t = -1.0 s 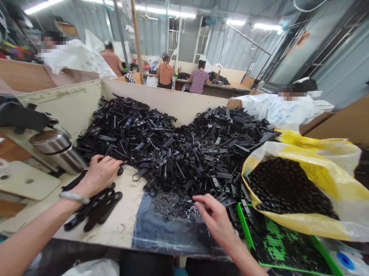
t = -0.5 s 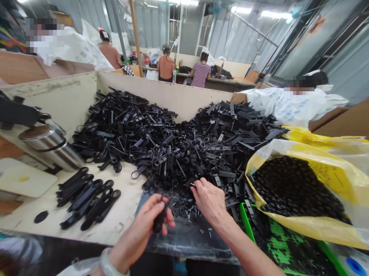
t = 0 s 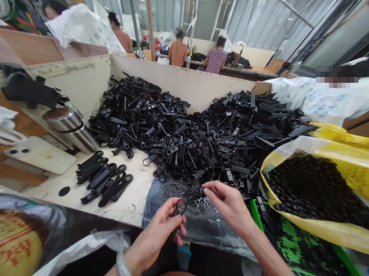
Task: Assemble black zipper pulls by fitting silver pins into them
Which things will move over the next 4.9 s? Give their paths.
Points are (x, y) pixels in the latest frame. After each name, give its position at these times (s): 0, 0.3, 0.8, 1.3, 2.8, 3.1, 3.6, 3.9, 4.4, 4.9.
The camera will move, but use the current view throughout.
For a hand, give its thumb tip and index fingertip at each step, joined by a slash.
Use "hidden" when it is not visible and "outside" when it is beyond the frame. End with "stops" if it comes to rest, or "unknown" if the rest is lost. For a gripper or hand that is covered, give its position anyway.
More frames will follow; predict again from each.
black plastic zipper pull with ring end: (179, 213) (183, 223) (182, 230) (184, 234) (176, 240) (176, 243) (176, 238) (166, 210) (173, 208) (170, 209)
left hand: (187, 214)/(186, 202) (189, 226)/(193, 218) (191, 236)/(196, 225) (189, 238)/(194, 226) (184, 245)/(184, 236) (184, 246)/(189, 247) (181, 238)/(181, 238) (171, 211)/(170, 211) (169, 210)/(175, 209) (170, 209)/(172, 211)
right hand: (205, 189)/(201, 190) (196, 216)/(189, 216) (197, 223)/(189, 222) (197, 231)/(191, 225) (182, 237)/(175, 225) (183, 240)/(176, 232) (182, 240)/(177, 224) (199, 214)/(194, 214) (186, 206)/(182, 210) (185, 210)/(182, 213)

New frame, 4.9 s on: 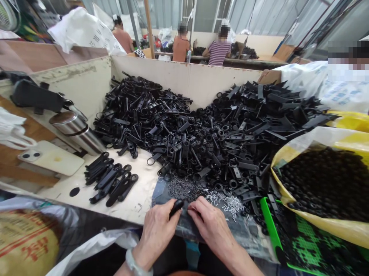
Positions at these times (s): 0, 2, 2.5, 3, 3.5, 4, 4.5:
black plastic zipper pull with ring end: (176, 208) hidden hidden (175, 218) (182, 225) (185, 227) (189, 228)
small silver pin: hidden hidden hidden (188, 214) (196, 217) stops

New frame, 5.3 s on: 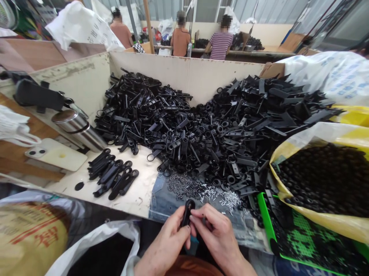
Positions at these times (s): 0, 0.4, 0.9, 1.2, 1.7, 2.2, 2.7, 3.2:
black plastic zipper pull with ring end: (187, 214) (187, 214) (184, 214) (181, 212) (180, 212) (180, 211) (180, 209) (180, 208)
small silver pin: (191, 214) (191, 214) (188, 217) (187, 217) (186, 216) (186, 214) (185, 212) (184, 211)
left hand: (190, 226)/(195, 221) (193, 224)/(195, 220) (191, 217)/(189, 223) (187, 214)/(186, 218) (185, 213)/(185, 216) (185, 212)/(187, 216) (184, 210)/(185, 214) (186, 208)/(185, 211)
right hand: (194, 215)/(190, 222) (194, 216)/(190, 224) (194, 219)/(187, 220) (206, 224)/(193, 205) (194, 219)/(185, 219) (194, 218)/(186, 217) (192, 212)/(187, 219) (190, 218)/(187, 221)

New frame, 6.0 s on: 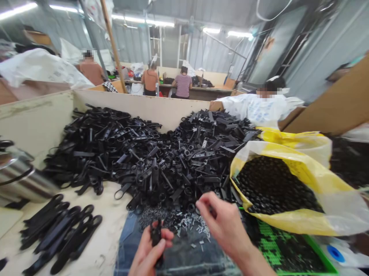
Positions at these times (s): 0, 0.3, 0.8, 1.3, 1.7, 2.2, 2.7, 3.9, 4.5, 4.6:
black plastic zipper pull with ring end: hidden (150, 239) (153, 239) (155, 241) (154, 239) (168, 252) (162, 261) (168, 274) (60, 230) (66, 227)
right hand: (200, 198)/(200, 205) (163, 252)/(157, 241) (169, 260)/(160, 241) (166, 265)/(160, 248) (161, 263)/(159, 245) (159, 257)/(162, 254) (154, 267)/(161, 265) (162, 256)/(159, 259) (141, 265)/(138, 269) (138, 260)/(135, 267)

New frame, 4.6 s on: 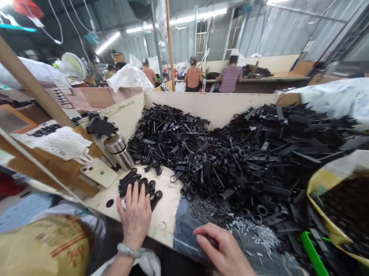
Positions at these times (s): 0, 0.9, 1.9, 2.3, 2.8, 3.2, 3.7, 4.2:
black plastic zipper pull with ring end: (144, 188) (155, 199) stops
black plastic zipper pull with ring end: hidden (214, 214) (222, 240) (220, 248) (219, 255) (219, 259) (220, 259) (224, 264)
left hand: (145, 194)/(144, 183) (213, 203)/(214, 201) (228, 231)/(230, 228) (226, 250)/(231, 246) (225, 263)/(227, 251) (225, 264)/(230, 261) (224, 268)/(230, 262) (224, 270)/(231, 261)
right hand: (198, 233)/(194, 237) (217, 227)/(214, 216) (234, 231)/(222, 224) (233, 244)/(219, 234) (233, 249)/(224, 250) (231, 256)/(222, 257) (232, 261)/(222, 260) (229, 259)/(231, 265)

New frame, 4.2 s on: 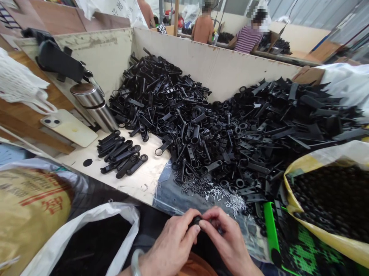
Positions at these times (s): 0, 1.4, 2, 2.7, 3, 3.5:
black plastic zipper pull with ring end: (196, 222) (188, 222) (182, 214) (187, 204) (172, 199) (178, 202)
small silver pin: hidden hidden hidden hidden (201, 189) (193, 205)
left hand: (195, 227)/(203, 220) (199, 224)/(198, 219) (186, 221)/(186, 215) (188, 203)/(191, 209) (188, 199)/(181, 206) (195, 202)/(188, 208)
right hand: (201, 219)/(202, 223) (196, 216)/(190, 207) (201, 225)/(200, 212) (213, 195)/(208, 199) (203, 192)/(201, 196) (196, 202)/(195, 206)

